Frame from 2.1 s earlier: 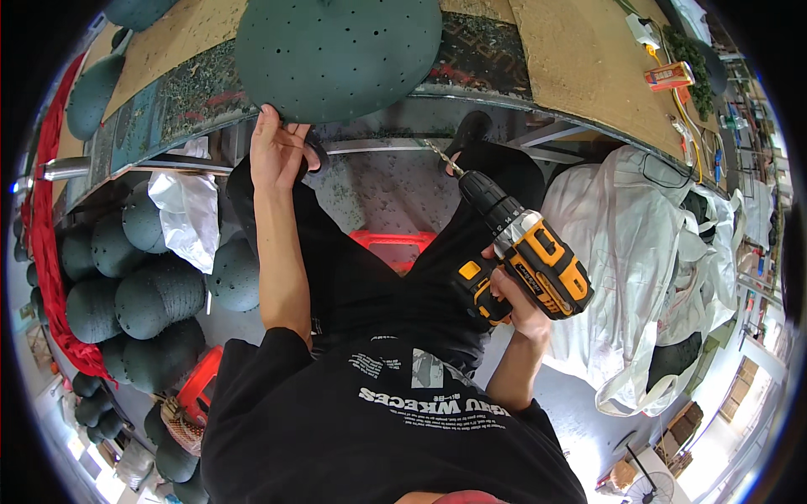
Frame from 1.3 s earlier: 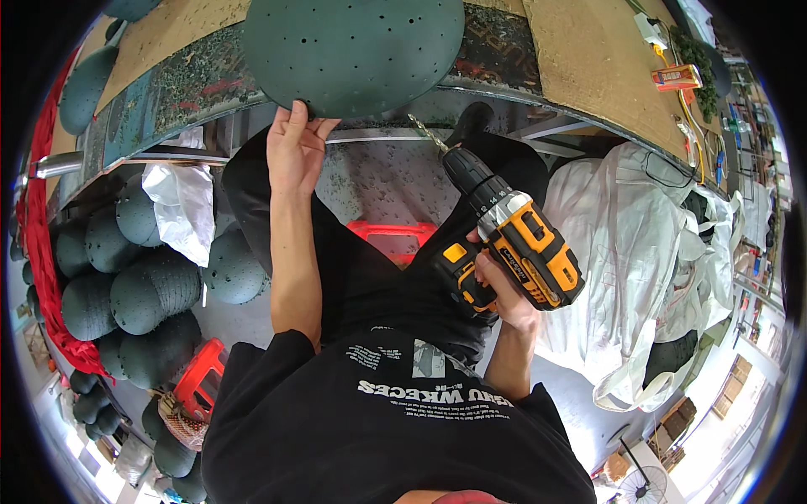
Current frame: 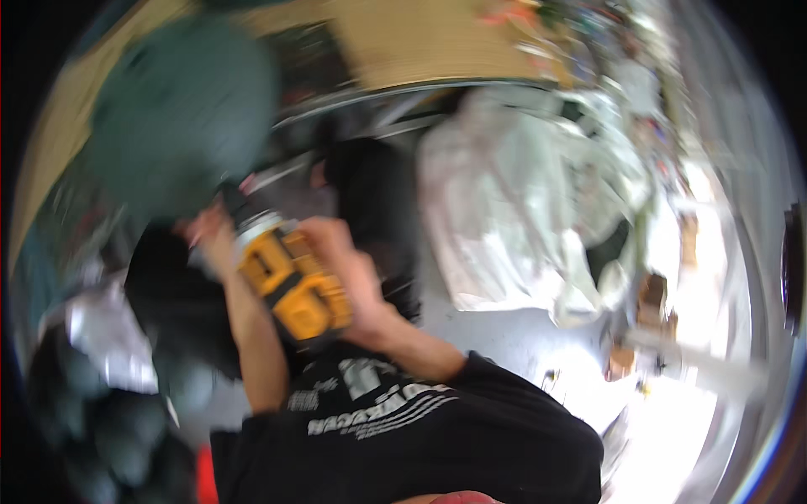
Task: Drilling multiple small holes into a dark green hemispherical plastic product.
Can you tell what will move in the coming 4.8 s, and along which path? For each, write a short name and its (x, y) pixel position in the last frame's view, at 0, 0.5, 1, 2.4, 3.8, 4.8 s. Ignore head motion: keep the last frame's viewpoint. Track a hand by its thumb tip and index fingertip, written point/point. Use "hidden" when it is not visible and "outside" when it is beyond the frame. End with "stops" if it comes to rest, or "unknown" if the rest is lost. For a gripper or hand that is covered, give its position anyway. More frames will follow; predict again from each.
dark green perforated plastic dome: (183, 116) (178, 122) (170, 115) (168, 121) (185, 111) (166, 132)
orange and black cordless drill: (280, 270) (272, 252) (269, 258) (268, 281) (410, 261) (393, 261)
left hand: (205, 204)/(216, 189) (217, 211)/(230, 196) (221, 214)/(231, 204) (202, 202)/(209, 199) (134, 208)/(141, 169) (109, 222)/(119, 203)
right hand: (286, 302)/(305, 229) (267, 280)/(293, 217) (268, 288)/(295, 230) (274, 305)/(289, 238) (381, 295)/(390, 263) (369, 295)/(374, 266)

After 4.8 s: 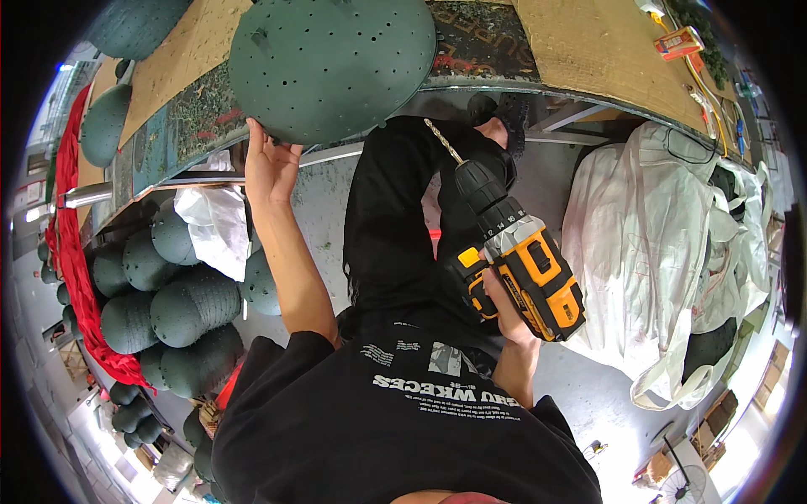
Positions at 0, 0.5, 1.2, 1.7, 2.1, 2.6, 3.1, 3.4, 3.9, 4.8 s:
orange and black cordless drill: (520, 256) (495, 233) (465, 226) (459, 228) (458, 229) (395, 192) (399, 206) (411, 229) (486, 261) (543, 259)
left hand: (252, 121)/(268, 109) (324, 148)/(332, 149) (336, 143)/(351, 132) (351, 139)/(353, 126) (355, 138)/(355, 126) (359, 137)/(356, 123) (349, 140)/(357, 128) (348, 137)/(348, 121) (338, 131)/(335, 109) (237, 106)/(240, 105)
right hand: (484, 279)/(501, 253) (465, 256)/(481, 229) (435, 246)/(460, 210) (436, 258)/(429, 236) (429, 252)/(448, 213) (382, 219)/(397, 171) (383, 240)/(401, 186) (387, 262)/(428, 209) (443, 293)/(476, 256) (506, 281)/(523, 251)

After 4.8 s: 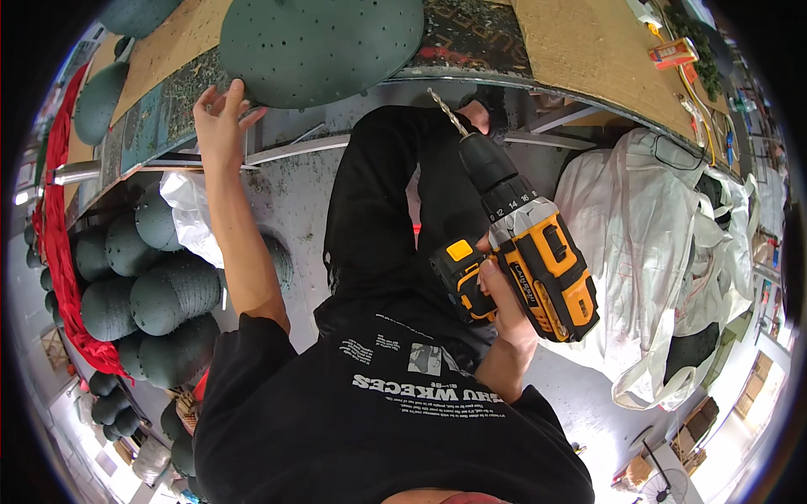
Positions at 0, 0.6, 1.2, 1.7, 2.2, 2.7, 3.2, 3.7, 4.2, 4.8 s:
dark green perforated plastic dome: (322, 35) (315, 43) (313, 44) (313, 44) (317, 37) (313, 36) (315, 37) (314, 30) (319, 14) (351, 24)
orange and black cordless drill: (528, 246) (470, 201) (443, 185) (439, 181) (399, 163) (378, 167) (394, 202) (479, 226) (503, 234) (503, 231)
left hand: (233, 84)/(236, 85) (336, 107)/(348, 101) (339, 104)/(346, 93) (341, 103)/(345, 96) (359, 109)/(357, 102) (339, 113)/(343, 109) (327, 116)/(336, 106) (304, 91)/(312, 63) (246, 99)/(263, 65) (264, 94)/(289, 60)
right hand: (491, 267)/(509, 237) (434, 238)/(437, 213) (412, 219)/(431, 176) (410, 213)/(435, 168) (380, 192)/(412, 142) (372, 200)/(397, 152) (383, 237)/(422, 182) (451, 250)/(491, 213) (471, 252)/(489, 226) (471, 254)/(488, 226)

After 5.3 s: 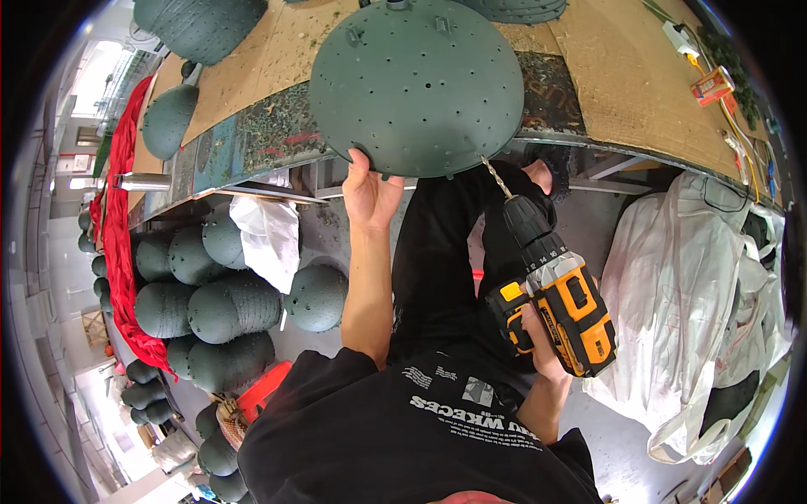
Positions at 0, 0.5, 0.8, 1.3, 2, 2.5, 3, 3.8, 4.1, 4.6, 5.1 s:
dark green perforated plastic dome: (416, 87) (413, 90) (411, 91) (412, 91) (418, 97) (421, 94) (415, 104) stops
orange and black cordless drill: (562, 291) (567, 291) (571, 288) (570, 286) (575, 293) (567, 298) (535, 283) (509, 276) (499, 273) (465, 233) (472, 265)
left hand: (344, 152)/(364, 121) (350, 152)/(371, 123) (360, 150)/(374, 124) (358, 154)/(373, 125) (354, 157)/(370, 127) (318, 134)/(343, 115) (369, 184)/(363, 182) (430, 165)/(430, 157) (429, 164)/(430, 157) (433, 169)/(432, 162) (427, 167)/(424, 160)
right hand: (526, 311)/(554, 281) (530, 312)/(555, 285) (532, 309)/(555, 281) (532, 310)/(555, 280) (534, 312)/(558, 285) (528, 315)/(556, 289) (506, 301)/(524, 276) (475, 292)/(500, 264) (472, 292)/(498, 256) (448, 257)/(478, 218) (450, 289)/(492, 246)

